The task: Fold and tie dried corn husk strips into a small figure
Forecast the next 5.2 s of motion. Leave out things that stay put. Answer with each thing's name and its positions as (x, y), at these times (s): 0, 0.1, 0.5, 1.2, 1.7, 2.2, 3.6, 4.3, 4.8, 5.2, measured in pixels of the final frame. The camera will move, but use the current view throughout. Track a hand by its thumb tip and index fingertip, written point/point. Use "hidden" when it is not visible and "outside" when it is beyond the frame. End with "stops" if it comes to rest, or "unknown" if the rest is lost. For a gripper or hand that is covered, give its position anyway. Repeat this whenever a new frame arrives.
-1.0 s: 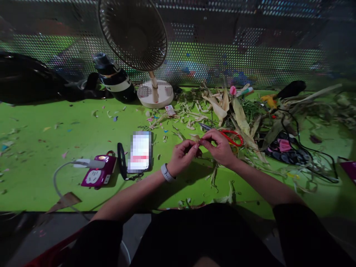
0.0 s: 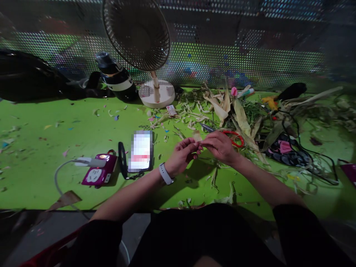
left hand: (200, 144)/(196, 144) (200, 144)/(197, 144) (201, 145)/(198, 146) (203, 147)/(201, 149) (197, 143)/(196, 145) (198, 143)/(199, 143) (200, 145)/(200, 148) (198, 144)/(196, 147) (201, 148)/(198, 151) (200, 147)/(199, 152)
right hand: (204, 145)/(199, 145) (204, 145)/(199, 144) (203, 146)/(201, 146) (203, 143)/(204, 139) (201, 145)/(197, 144) (201, 144)/(201, 145) stops

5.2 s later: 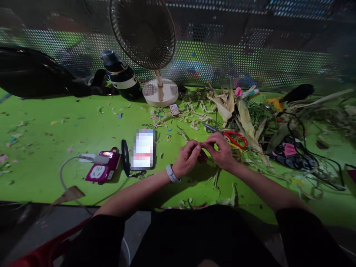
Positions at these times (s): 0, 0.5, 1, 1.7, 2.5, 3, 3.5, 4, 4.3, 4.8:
small twisted corn husk strip: (201, 145) (204, 143) (203, 144) (202, 143) (200, 162) (202, 170) (200, 168) stops
left hand: (203, 147)/(202, 152) (205, 147)/(204, 141) (205, 146)/(200, 146) (205, 143)/(201, 145) (203, 165)/(200, 169) (204, 179)/(201, 182) (203, 172)/(199, 176) (198, 169)/(198, 170) (199, 168)/(198, 171) (200, 167)/(197, 171)
right hand: (204, 146)/(205, 146) (206, 142)/(208, 145) (205, 144)/(205, 146) (204, 142)/(205, 143) (201, 163)/(203, 162) (202, 171)/(205, 177) (201, 169)/(201, 171) (201, 164)/(204, 173) (201, 165)/(204, 172) (200, 168)/(203, 174)

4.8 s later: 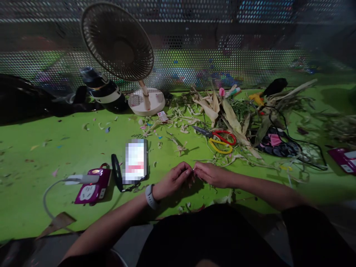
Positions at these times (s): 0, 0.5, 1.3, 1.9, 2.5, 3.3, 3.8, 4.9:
small twisted corn husk strip: (194, 169) (195, 169) (193, 170) (194, 174) (189, 162) (187, 144) (187, 141) (188, 145)
small corn husk figure: (176, 142) (176, 142) (176, 142) (176, 142) (176, 142) (181, 149) (187, 149) (192, 155)
scissors with red and yellow handles: (212, 136) (212, 136) (211, 138) (201, 139) stops
left hand: (192, 170)/(191, 175) (192, 170)/(190, 175) (192, 171)/(190, 173) (193, 176)/(193, 178) (189, 166)/(189, 166) (184, 157)/(183, 156) (189, 153)/(190, 151) (193, 165)/(194, 159)
right hand: (194, 171)/(198, 176) (201, 166)/(203, 169) (221, 147)/(220, 139) (210, 148)/(209, 141) (194, 165)/(189, 165) (190, 147)/(188, 148) (189, 144)/(187, 145) (193, 148)/(190, 149)

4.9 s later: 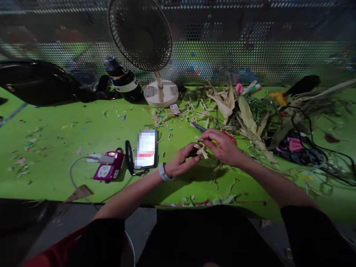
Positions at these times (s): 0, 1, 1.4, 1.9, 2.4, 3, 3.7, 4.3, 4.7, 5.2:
small twisted corn husk strip: (199, 139) (203, 133) (203, 132) (197, 147) (195, 161) (200, 145) (200, 145) (200, 143) (200, 140) (198, 139)
small corn husk figure: (201, 150) (196, 143) (199, 144) (190, 142) (190, 150) (197, 155) (197, 154) (195, 152) (197, 152) (198, 150)
left hand: (201, 158)/(203, 153) (191, 144)/(193, 141) (199, 152)/(196, 139) (192, 143)/(192, 151) (198, 151)/(194, 159) (202, 156)/(196, 165) (204, 160)/(202, 166) (201, 154)/(197, 162) (198, 158)/(202, 153) (200, 154)/(200, 151)
right hand: (203, 142)/(200, 143) (205, 137)/(202, 137) (205, 136)/(204, 136) (201, 149)/(198, 150) (199, 162)/(198, 165) (204, 146)/(201, 148) (201, 148)/(200, 149) (201, 146)/(199, 146) (201, 142)/(200, 142) (201, 140)/(200, 141)

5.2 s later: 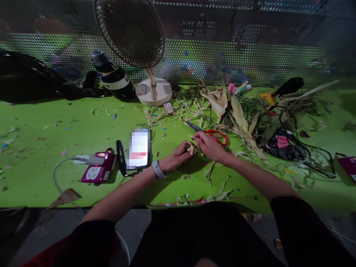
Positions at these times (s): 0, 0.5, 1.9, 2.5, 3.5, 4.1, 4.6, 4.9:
small twisted corn husk strip: (192, 137) (192, 139) (190, 142) (191, 142) (192, 142) (191, 144) stops
left hand: (194, 152)/(194, 150) (194, 151)/(194, 150) (187, 144)/(189, 145) (189, 146)/(190, 148) (192, 153)/(195, 148) (192, 152)/(190, 148) stops
right hand: (195, 138)/(194, 140) (194, 140)/(193, 141) (195, 146)/(190, 143) (197, 144)/(192, 139) (199, 146)/(193, 141) (197, 149)/(193, 143) stops

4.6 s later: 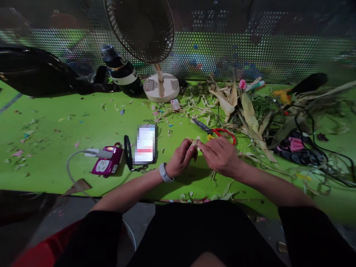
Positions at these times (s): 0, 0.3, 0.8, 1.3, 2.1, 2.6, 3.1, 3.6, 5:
small twisted corn husk strip: (197, 143) (198, 145) (197, 145) (197, 146) (199, 149) (197, 151) (196, 152) (198, 149) (203, 131)
small corn husk figure: (195, 145) (196, 147) (195, 147) (195, 147) (196, 148) (194, 149) (192, 153) (195, 152) (201, 129)
right hand: (203, 150)/(196, 143) (204, 149)/(198, 143) (204, 150)/(197, 143) (204, 150)/(198, 145) (198, 160)/(196, 150) (198, 158)/(197, 156) (197, 152)/(201, 154) (199, 151)/(204, 157) (206, 136)/(205, 141)

